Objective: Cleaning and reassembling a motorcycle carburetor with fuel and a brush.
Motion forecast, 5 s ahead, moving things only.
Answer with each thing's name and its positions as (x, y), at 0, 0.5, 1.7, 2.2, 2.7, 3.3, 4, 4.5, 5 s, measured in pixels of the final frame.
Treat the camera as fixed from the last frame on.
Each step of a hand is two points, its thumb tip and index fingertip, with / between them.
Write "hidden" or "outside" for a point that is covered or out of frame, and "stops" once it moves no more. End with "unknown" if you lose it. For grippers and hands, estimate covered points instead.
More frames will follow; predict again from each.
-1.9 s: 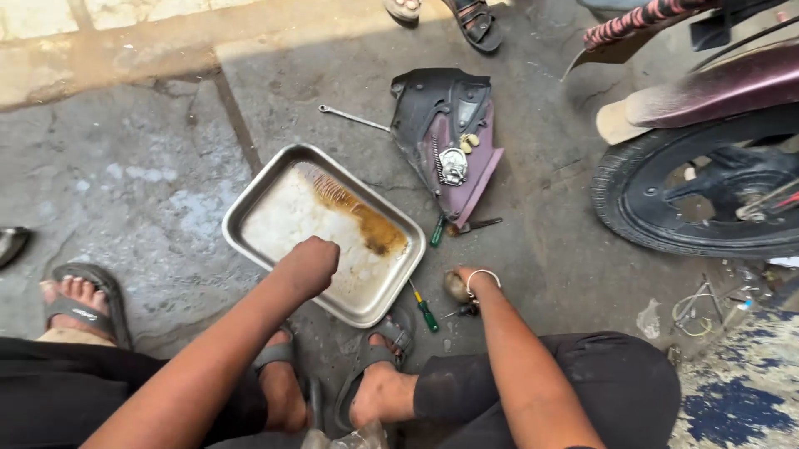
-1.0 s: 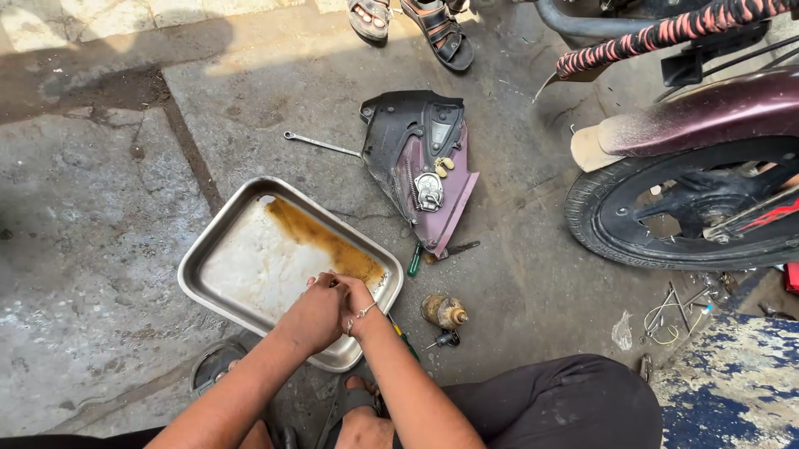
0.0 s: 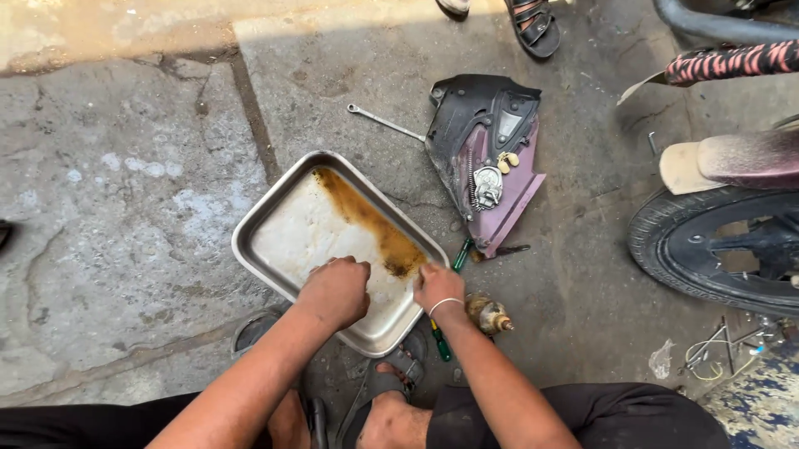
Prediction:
grimy yellowish plastic squeeze bottle: (488, 314) (488, 314) (467, 248) (540, 436) outside (561, 308) (760, 404) (600, 350) (528, 326)
left hand: (358, 296)/(359, 284) (346, 277)/(340, 274) (347, 261)/(353, 254) (384, 260)/(399, 253) (373, 277)/(384, 262) (377, 403)/(390, 379) (285, 249)/(284, 240) (448, 248)/(433, 245) (324, 248)/(316, 235)
right hand: (421, 277)/(427, 271) (377, 293)/(382, 287) (464, 235)/(453, 248) (455, 364)/(506, 288) (462, 391)/(513, 311) (599, 266)/(535, 240) (780, 384)/(707, 350) (558, 353)/(534, 349) (469, 358)/(471, 366)

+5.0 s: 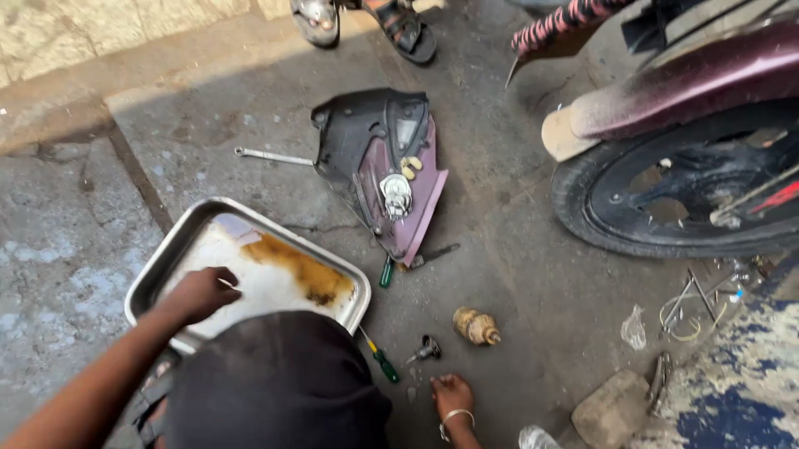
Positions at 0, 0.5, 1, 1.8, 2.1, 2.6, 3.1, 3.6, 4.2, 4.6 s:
carburetor slide with rubber diaphragm and needle: (427, 349) (428, 356) (530, 300) outside outside hidden outside outside outside outside
left hand: (242, 296)/(235, 285) (123, 398)/(113, 383) (221, 371)/(219, 322) outside outside outside outside outside outside outside
right hand: (435, 376)/(439, 385) (434, 351)/(441, 353) (564, 316)/(564, 313) (438, 408)/(419, 381) outside/(561, 430) outside outside outside outside outside

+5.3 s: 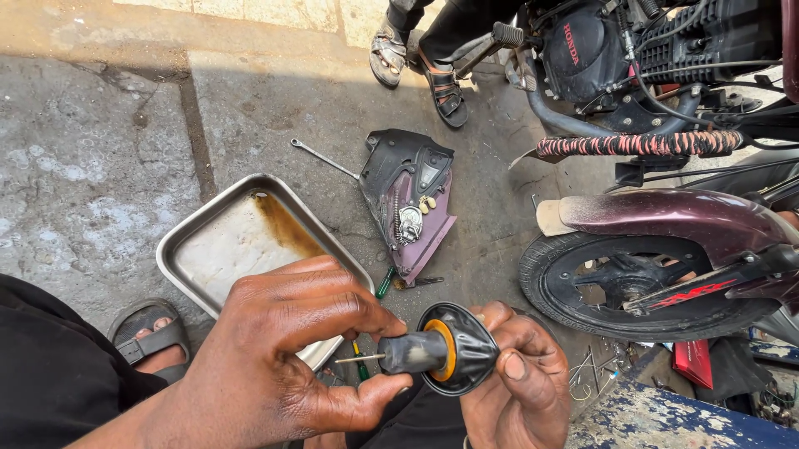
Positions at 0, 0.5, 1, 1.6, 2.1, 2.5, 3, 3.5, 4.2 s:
carburetor slide with rubber diaphragm and needle: (439, 350) (425, 326) (415, 314) (399, 326) (391, 315) (393, 326) (382, 333) (387, 331) (388, 336)
left hand: (393, 395)/(390, 335) (387, 356)/(370, 310) (389, 338)/(364, 303) (390, 327)/(370, 301) (389, 308)/(349, 303) (388, 305)/(336, 309) (396, 314)/(332, 309) (404, 325)/(371, 303) (409, 302)/(333, 316)
right hand: (512, 360)/(491, 351) (450, 369)/(459, 350) (416, 355)/(425, 316) (431, 367)/(430, 346) (404, 361)/(406, 336) (422, 371)/(423, 331) (390, 376)/(385, 339) (433, 355)/(404, 321) (417, 366)/(399, 333)

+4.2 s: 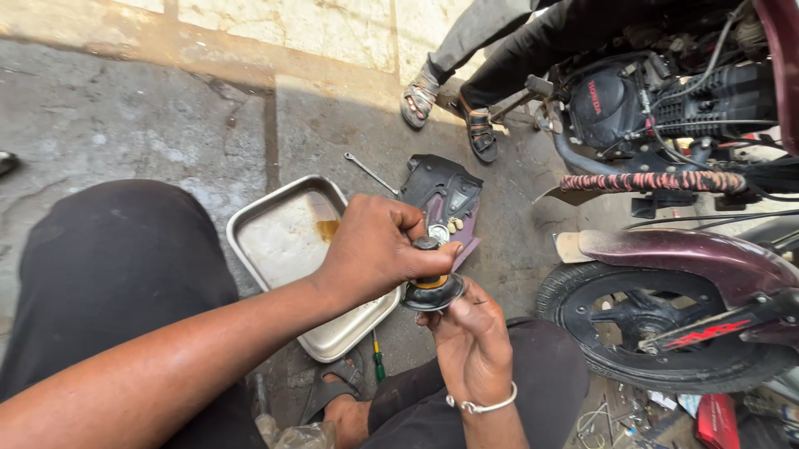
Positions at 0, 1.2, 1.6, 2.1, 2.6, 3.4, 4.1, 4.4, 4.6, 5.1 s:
carburetor slide with rubber diaphragm and needle: (431, 279) (441, 275) (445, 264) (462, 249) (291, 156) (431, 277) (598, 318) (584, 293) (583, 289) (573, 287)
left hand: (451, 250)/(391, 257) (451, 239)/(376, 241) (447, 222)/(382, 252) (404, 217)/(367, 226) (260, 156)/(270, 167) (396, 236)/(406, 243) (457, 308)/(454, 275) (448, 292)/(446, 280) (444, 286)/(443, 275) (440, 282)/(439, 273)
right hand: (452, 306)/(436, 284) (435, 300)/(433, 285) (406, 299)/(424, 263) (428, 301)/(426, 299) (483, 419)/(479, 416) (502, 348)/(508, 345) (487, 328)/(479, 317) (494, 321)/(481, 315) (490, 323)/(478, 315) (482, 317)/(468, 315)

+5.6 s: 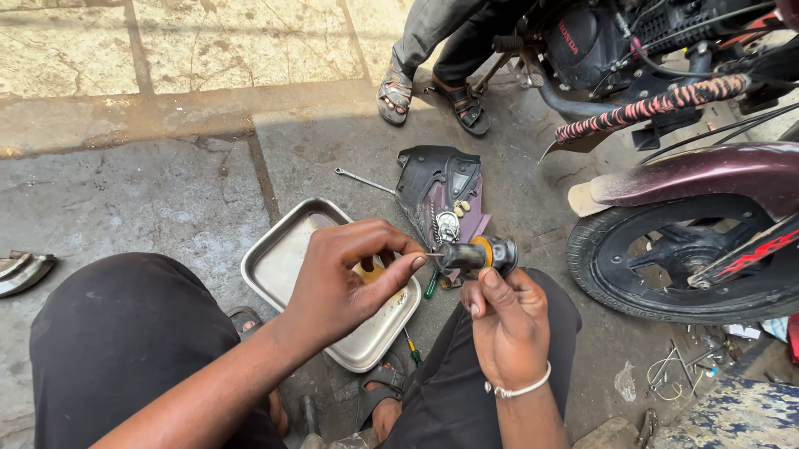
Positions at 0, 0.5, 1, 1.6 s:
rectangular steel tray: (330, 284) (330, 284) (300, 247) (314, 215)
carburetor slide with rubber diaphragm and needle: (481, 254) (638, 364) (527, 281) (447, 222)
green and yellow screwdriver: (412, 348) (412, 348) (416, 337) (421, 326)
left hand: (419, 258)/(411, 251) (392, 190)/(400, 202) (392, 268)/(381, 264) (324, 288)/(324, 278)
right hand: (499, 274)/(491, 284) (647, 347)/(633, 357) (535, 326)/(532, 330) (407, 350)/(399, 355)

